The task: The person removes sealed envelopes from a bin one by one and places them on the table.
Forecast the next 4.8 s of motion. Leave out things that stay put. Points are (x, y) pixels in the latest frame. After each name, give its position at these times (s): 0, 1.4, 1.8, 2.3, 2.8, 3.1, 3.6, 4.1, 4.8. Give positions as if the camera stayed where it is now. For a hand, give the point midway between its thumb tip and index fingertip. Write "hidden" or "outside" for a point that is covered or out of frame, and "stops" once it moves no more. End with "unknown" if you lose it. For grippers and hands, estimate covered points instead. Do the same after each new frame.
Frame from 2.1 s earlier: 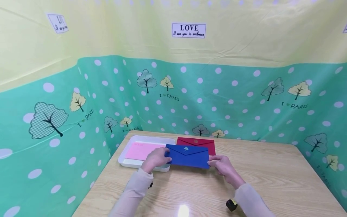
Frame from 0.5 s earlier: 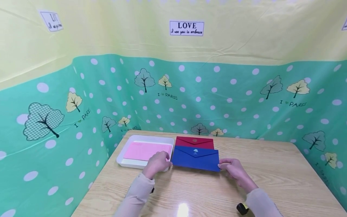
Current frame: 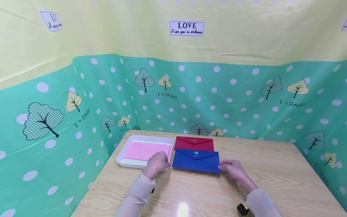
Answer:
right hand: (218, 168) (216, 170) (216, 171) (211, 182) stops

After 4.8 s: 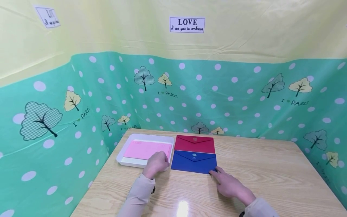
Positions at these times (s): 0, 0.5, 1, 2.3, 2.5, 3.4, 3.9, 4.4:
left hand: (166, 166) (166, 166) (166, 167) (164, 159) (161, 154) (143, 141) (133, 145) (130, 145)

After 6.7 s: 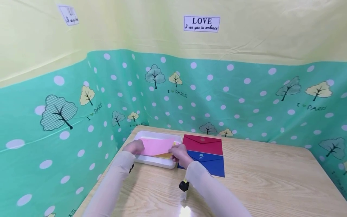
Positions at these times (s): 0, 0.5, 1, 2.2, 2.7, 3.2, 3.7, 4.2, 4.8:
pink envelope: (156, 146) (157, 147) (159, 146) (174, 145) (178, 146) (182, 148) (188, 151) (192, 155) (196, 160)
right hand: (167, 150) (167, 153) (171, 153) (189, 154) (193, 156) (199, 158) (206, 162) (211, 167) (216, 172)

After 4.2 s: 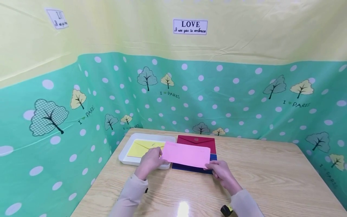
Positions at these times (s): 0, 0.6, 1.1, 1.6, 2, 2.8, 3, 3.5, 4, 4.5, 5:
pink envelope: (186, 155) (190, 159) (192, 162) (194, 165) (194, 169) (196, 177) (196, 179) (197, 184) stops
left hand: (162, 160) (163, 168) stops
right hand: (205, 166) (210, 170) (212, 173) (215, 179) (217, 182) (218, 189) (219, 192) (221, 196) (220, 200) stops

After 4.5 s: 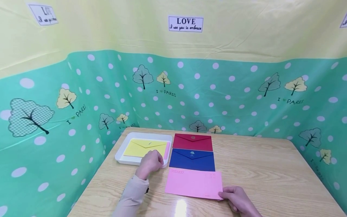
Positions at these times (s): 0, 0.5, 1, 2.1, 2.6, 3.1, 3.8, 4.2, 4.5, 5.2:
pink envelope: (194, 184) (193, 184) (193, 184) (193, 183) (193, 182) (193, 181) (192, 180) (188, 179) stops
left hand: (160, 167) (159, 167) (160, 167) (160, 167) (160, 167) (160, 167) (160, 167) (160, 162) (157, 160) (153, 152)
right hand: (218, 197) (218, 196) (224, 196) (216, 205) (215, 205) (215, 206) (215, 205) (213, 204) (210, 200) (205, 186)

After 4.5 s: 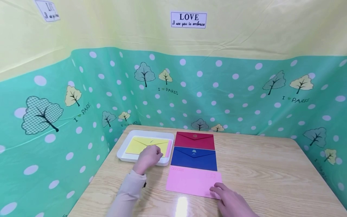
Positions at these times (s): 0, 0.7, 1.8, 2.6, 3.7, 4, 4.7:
left hand: (159, 158) (154, 150) (137, 140) (128, 143) stops
right hand: (212, 199) (207, 185) (181, 151) (165, 148) (160, 153) (161, 153) (160, 149)

